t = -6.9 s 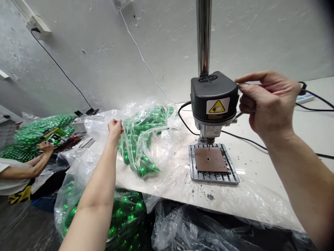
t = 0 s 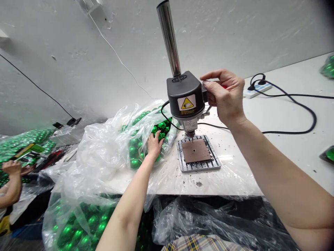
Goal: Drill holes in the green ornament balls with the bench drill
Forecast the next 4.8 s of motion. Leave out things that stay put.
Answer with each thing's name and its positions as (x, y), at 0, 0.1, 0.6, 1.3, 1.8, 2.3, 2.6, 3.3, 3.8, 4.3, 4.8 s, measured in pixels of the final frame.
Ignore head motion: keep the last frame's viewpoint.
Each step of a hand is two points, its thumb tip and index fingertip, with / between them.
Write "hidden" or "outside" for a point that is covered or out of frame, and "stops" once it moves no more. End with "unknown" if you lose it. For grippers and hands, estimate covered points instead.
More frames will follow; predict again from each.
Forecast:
drill feed lever with red knob: (210, 107) (211, 107) (211, 108) (211, 107) (211, 107) (211, 108) (210, 113) (210, 119) (210, 111) (212, 109) (210, 110)
green ornament ball: (159, 135) (160, 136) (174, 148) (182, 146) (190, 145) (194, 146) (195, 146) (195, 147) (194, 148) (203, 204) hidden
left hand: (164, 139)/(161, 132) (164, 137)/(161, 131) (170, 143)/(170, 140) (181, 146)/(176, 143) (194, 147)/(185, 141) (199, 151)/(193, 142) (200, 151)/(193, 142) (200, 152)/(192, 142) (199, 153)/(191, 144) (207, 210)/(206, 198) (167, 144)/(168, 142)
right hand: (204, 85)/(202, 83) (203, 85)/(202, 83) (201, 80)/(203, 83) (201, 80)/(203, 83) (201, 78)/(203, 83) (203, 81)/(205, 83) (212, 93)/(207, 95) (217, 123)/(217, 117) (210, 86)/(208, 85) (206, 79)/(207, 82) (204, 82)/(205, 82)

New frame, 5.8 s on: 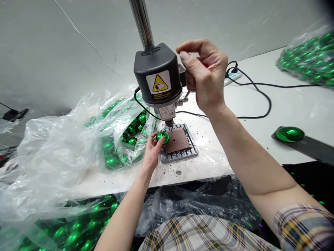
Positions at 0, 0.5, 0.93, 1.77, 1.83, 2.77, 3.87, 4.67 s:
drill feed lever with red knob: (189, 92) (190, 92) (189, 98) (190, 108) (191, 106) (187, 94) (189, 93) (190, 93)
green ornament ball: (162, 137) (173, 137) (173, 137) (174, 137) (174, 137) hidden hidden hidden
left hand: (164, 136)/(159, 132) (178, 141)/(170, 132) stops
right hand: (180, 40)/(177, 55) (178, 50)/(179, 54) (187, 74)/(182, 73) (190, 116)/(190, 112) (191, 110)/(190, 106) (178, 57)/(178, 58) (178, 52)/(178, 57) (177, 55)/(179, 58)

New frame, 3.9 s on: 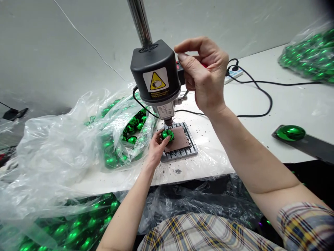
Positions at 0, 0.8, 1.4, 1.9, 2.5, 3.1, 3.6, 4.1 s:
drill feed lever with red knob: (187, 91) (188, 91) (189, 91) (189, 97) (189, 103) (187, 93) stops
green ornament ball: (168, 135) (168, 136) (169, 134) (173, 136) (173, 136) (174, 161) (178, 194) (178, 194)
left hand: (170, 136)/(164, 129) (171, 138)/(164, 131) (172, 137)/(166, 129) (178, 139)/(172, 129) (178, 139)/(172, 129) (181, 165)/(174, 154) (166, 170)/(170, 163) (138, 142)/(140, 135)
right hand: (176, 48)/(176, 53) (175, 51)/(177, 55) (176, 52)/(176, 54) (183, 76)/(180, 73) (190, 113)/(191, 108) (172, 48)/(176, 50) (174, 50)/(176, 56) (178, 48)/(177, 55)

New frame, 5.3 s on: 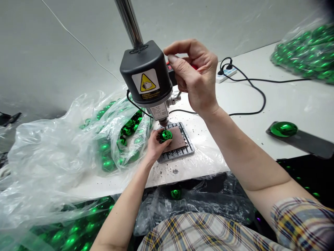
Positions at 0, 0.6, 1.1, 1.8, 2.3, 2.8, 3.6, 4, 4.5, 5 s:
drill feed lever with red knob: (181, 92) (179, 98) (180, 105) (179, 93) (177, 94) (182, 96) (177, 94) (179, 94) (181, 94) (182, 93)
green ornament ball: (165, 136) (169, 136) (170, 136) (172, 161) (171, 188) hidden hidden hidden hidden hidden
green ornament ball: hidden hidden hidden hidden hidden hidden (132, 123) (135, 132) (160, 140) (169, 137)
left hand: (171, 140)/(165, 130) (175, 141)/(169, 130) (175, 141)/(169, 130) (180, 168)/(173, 154) (182, 200)/(182, 182) unknown
right hand: (163, 53)/(165, 56) (172, 72)/(170, 70) (180, 109)/(182, 101) (164, 47)/(168, 46) (164, 55)/(167, 57) (169, 54)/(186, 77) (166, 51)/(167, 58) (166, 55)/(167, 60) (168, 59)/(168, 58) (167, 56)/(166, 58)

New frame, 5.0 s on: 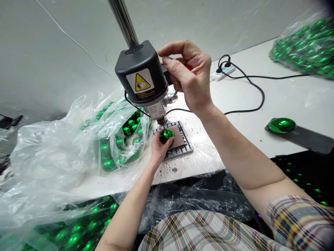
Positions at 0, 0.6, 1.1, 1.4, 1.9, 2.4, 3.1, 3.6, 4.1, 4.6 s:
drill feed lever with red knob: (176, 92) (175, 98) (174, 102) (175, 102) (174, 87) (172, 88) (172, 86) (172, 87) stops
green ornament ball: (167, 136) (167, 135) (168, 135) (168, 135) (166, 146) hidden hidden hidden hidden hidden
green ornament ball: hidden hidden hidden hidden hidden hidden hidden (131, 126) (159, 137) (166, 136)
left hand: (173, 137)/(165, 130) (173, 139)/(166, 130) (173, 139)/(166, 130) (173, 139)/(166, 130) (174, 152)/(166, 141) (185, 203)/(186, 198) unknown
right hand: (160, 56)/(159, 58) (168, 79)/(165, 77) (174, 106)/(173, 102) (175, 102)/(174, 97) (162, 51)/(157, 43) (157, 51)/(155, 51) (159, 52)/(155, 49) (154, 49)/(155, 48) (160, 48)/(155, 47) (159, 46)/(155, 47)

